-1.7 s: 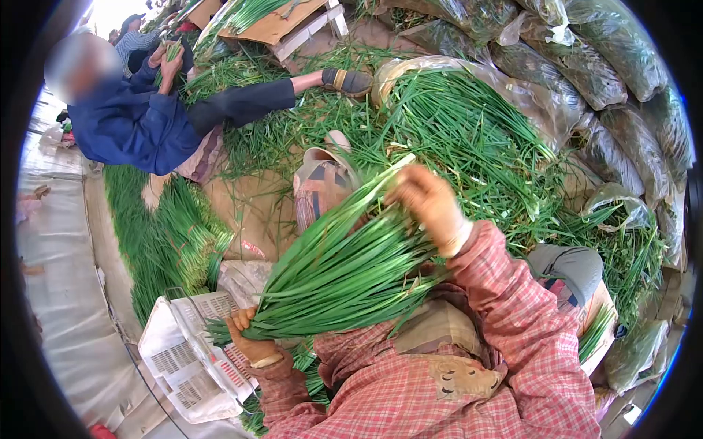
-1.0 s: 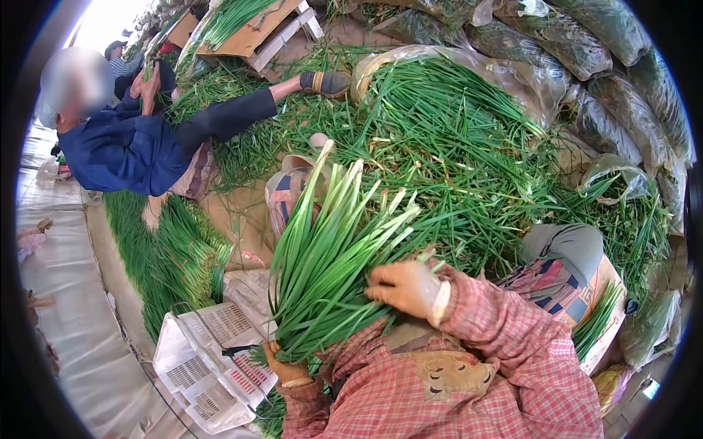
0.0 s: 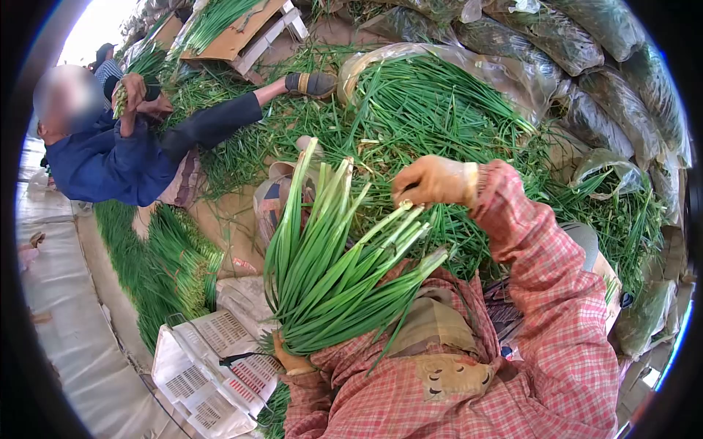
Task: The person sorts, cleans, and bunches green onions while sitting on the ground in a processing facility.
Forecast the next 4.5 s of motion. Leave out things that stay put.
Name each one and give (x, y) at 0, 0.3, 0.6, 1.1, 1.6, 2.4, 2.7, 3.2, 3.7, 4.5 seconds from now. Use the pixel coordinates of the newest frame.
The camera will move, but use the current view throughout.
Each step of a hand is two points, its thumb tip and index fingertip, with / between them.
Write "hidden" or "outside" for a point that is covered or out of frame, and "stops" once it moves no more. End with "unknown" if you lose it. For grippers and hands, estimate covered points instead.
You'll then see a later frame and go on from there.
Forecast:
bunch of green onions: (330, 269) (329, 272) (320, 273) (323, 270) (320, 274) (326, 275) (319, 272) (326, 274) (260, 315) (576, 18)
left hand: (274, 335)/(283, 330) (281, 337)/(284, 326) (284, 343)/(286, 333) (286, 342)/(292, 331) (281, 344)/(290, 331) (284, 342)/(281, 330) (279, 346)/(283, 333) (274, 344)/(287, 340) (133, 362)/(160, 375) unknown
right hand: (403, 204)/(400, 202) (517, 157)/(516, 149) (368, 268)/(377, 259) (487, 180)/(493, 169) (488, 199)/(487, 196) (529, 182)/(532, 182) (372, 288)/(384, 258) (551, 181)/(556, 177) (367, 395)/(361, 385) (569, 48)/(506, 4)

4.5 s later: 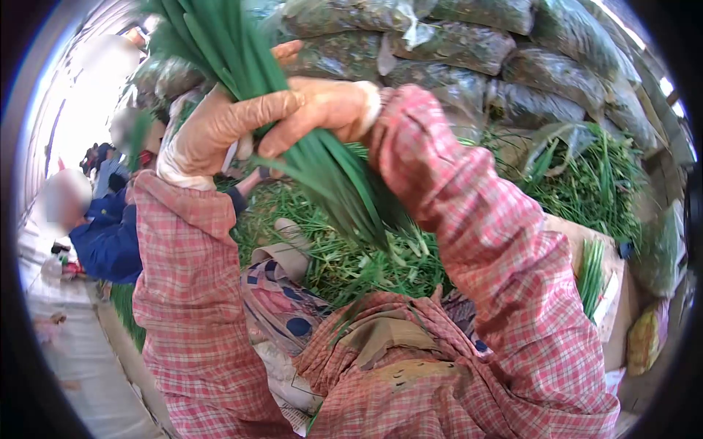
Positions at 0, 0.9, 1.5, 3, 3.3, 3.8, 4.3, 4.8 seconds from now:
bunch of green onions: (280, 121) (248, 300) (258, 299) (272, 304) (274, 305) (278, 306) stops
left hand: (286, 94)/(293, 62) (172, 347)/(182, 347) (184, 347)/(194, 348) (215, 363)/(223, 360) (216, 364)/(224, 360) (216, 361)/(224, 357) (212, 355)/(223, 355) (211, 347)/(222, 352)
right hand: (268, 149)/(254, 144) (379, 223)/(379, 222) (403, 232)/(401, 230) (313, 299)/(315, 290) (306, 275)/(316, 280) (367, 234)/(357, 215) (375, 227)/(377, 233) (286, 213)/(284, 207)

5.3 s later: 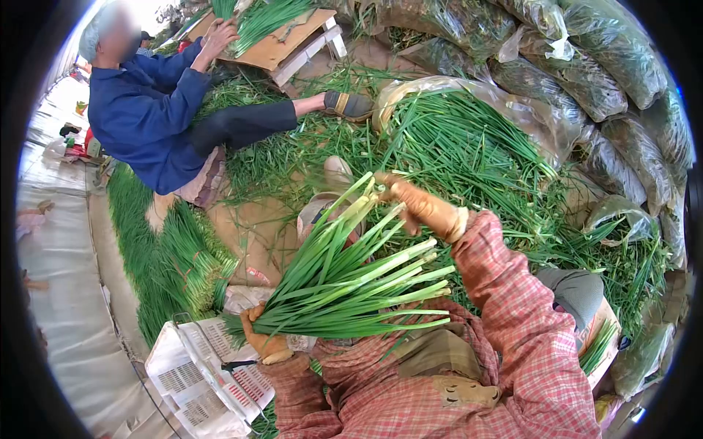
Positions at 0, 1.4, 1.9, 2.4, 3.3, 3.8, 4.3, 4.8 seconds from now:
bunch of green onions: (335, 280) (325, 276) (333, 274) (325, 274) (547, 277) (521, 301) (498, 317) (500, 304)
left hand: (242, 309)/(250, 321) (243, 321)/(246, 316) (257, 318)/(266, 316) (251, 318)/(256, 317) (513, 373)/(529, 370) (485, 301)/(476, 202) (486, 267)/(496, 194) (482, 263)/(501, 199)
right hand: (396, 193)/(384, 195) (413, 310)/(403, 310) (467, 313)/(462, 317) (582, 257)/(592, 236) (577, 286)/(532, 253) (514, 361)/(534, 295) (503, 316)/(526, 251) (506, 280)/(485, 280)

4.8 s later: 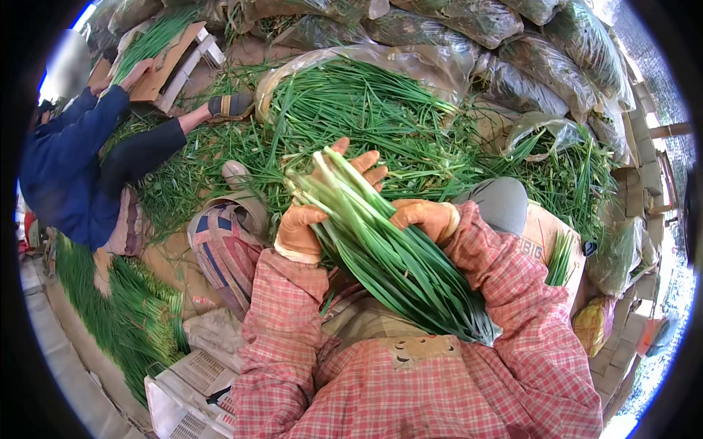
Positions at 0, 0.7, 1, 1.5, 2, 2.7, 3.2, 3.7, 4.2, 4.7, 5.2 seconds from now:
bunch of green onions: (390, 252) (381, 252) (389, 256) (371, 251) (370, 253) (358, 247) (362, 231) (167, 140) (392, 42) (399, 205) (256, 229)
left hand: (330, 215)/(350, 143) (321, 196)/(339, 169) (320, 191)/(337, 166) (328, 195)/(336, 161) (357, 190)/(354, 177) (341, 207)/(356, 169) (225, 178)/(235, 191) (42, 142)/(46, 152) unknown
right hand: (393, 226)/(372, 232) (401, 273)/(396, 265) (466, 269)/(465, 263) (364, 228)/(364, 204) (374, 183)/(371, 170) (219, 117)/(235, 131) (467, 47)/(423, 47) (496, 189)/(505, 154) (584, 159)/(614, 114) (437, 144)/(384, 142) (314, 164)/(305, 147)

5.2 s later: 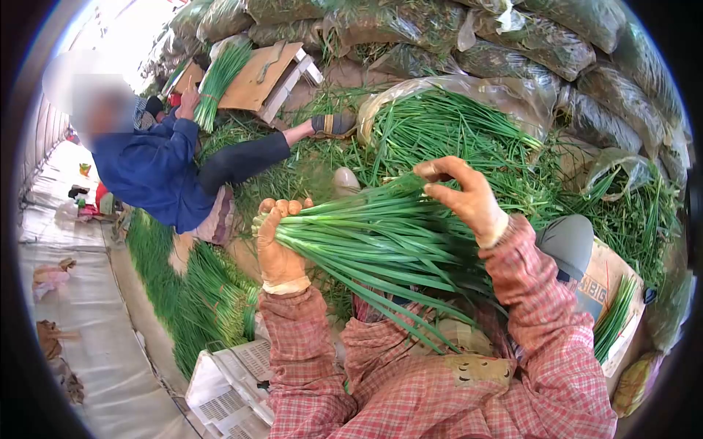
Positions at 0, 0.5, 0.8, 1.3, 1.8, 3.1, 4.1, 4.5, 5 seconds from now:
bunch of green onions: (368, 241) (348, 245) (354, 242) (361, 228) (376, 216) hidden (609, 310) (620, 299) (620, 299)
left hand: (277, 211)/(271, 206) (270, 214)/(268, 211) (276, 218)/(272, 209) (291, 203)/(287, 189) (319, 177)/(314, 167) unknown
right hand: (423, 195)/(417, 179) (381, 233)/(360, 219) (382, 239)/(360, 228) (422, 191)/(422, 184) (401, 231)/(386, 220) unknown

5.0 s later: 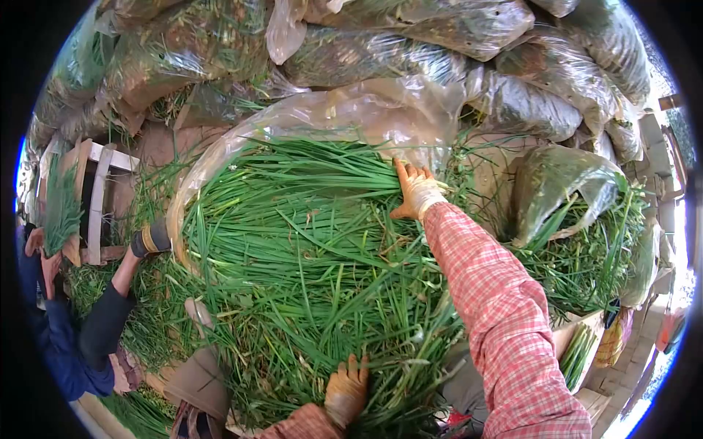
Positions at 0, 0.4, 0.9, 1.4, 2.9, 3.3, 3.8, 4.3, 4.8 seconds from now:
bunch of green onions: (324, 167) (333, 152) (352, 224) outside outside outside hidden outside hidden
left hand: (361, 380)/(363, 356) (361, 379)/(362, 354) (335, 381)/(320, 348) unknown
right hand: (397, 211)/(402, 156) (404, 189)/(403, 166) (436, 278)/(427, 264) outside outside outside outside outside outside

